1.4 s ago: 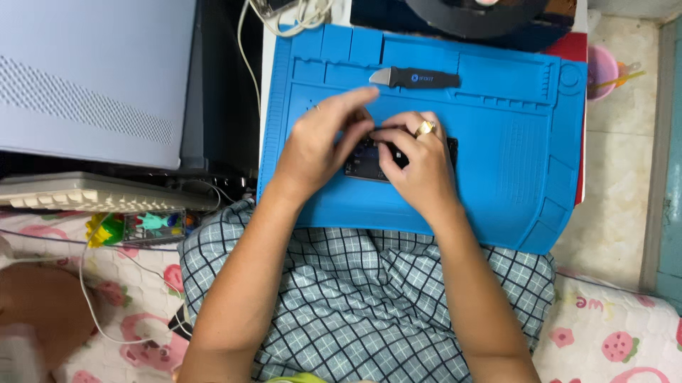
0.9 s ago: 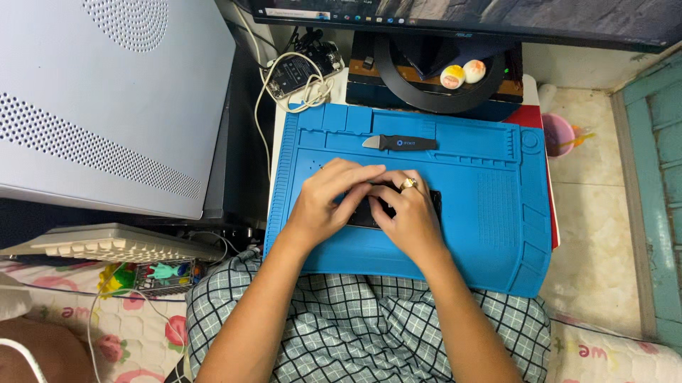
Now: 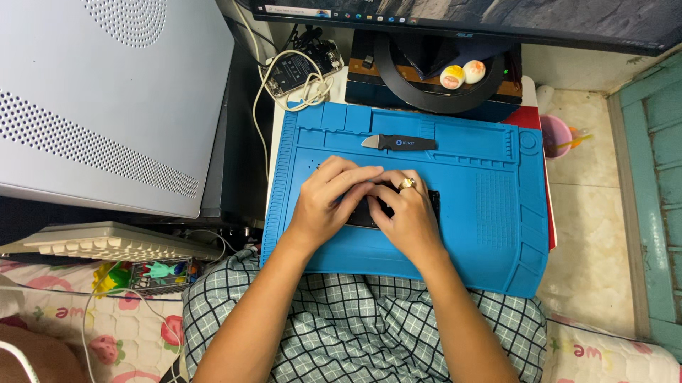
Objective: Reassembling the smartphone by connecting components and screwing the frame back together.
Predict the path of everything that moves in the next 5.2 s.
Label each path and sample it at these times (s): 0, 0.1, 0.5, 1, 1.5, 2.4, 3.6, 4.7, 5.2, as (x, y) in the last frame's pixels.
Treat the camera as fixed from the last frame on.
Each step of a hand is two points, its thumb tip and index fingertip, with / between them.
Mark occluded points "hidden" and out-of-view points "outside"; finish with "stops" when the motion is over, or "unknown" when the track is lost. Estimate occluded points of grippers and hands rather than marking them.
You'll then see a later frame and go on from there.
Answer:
left hand: (370, 179)/(381, 169) (366, 176)/(381, 168) (364, 178)/(371, 178) (373, 180)/(382, 174) (372, 179)/(383, 171) (374, 187)/(393, 173) stops

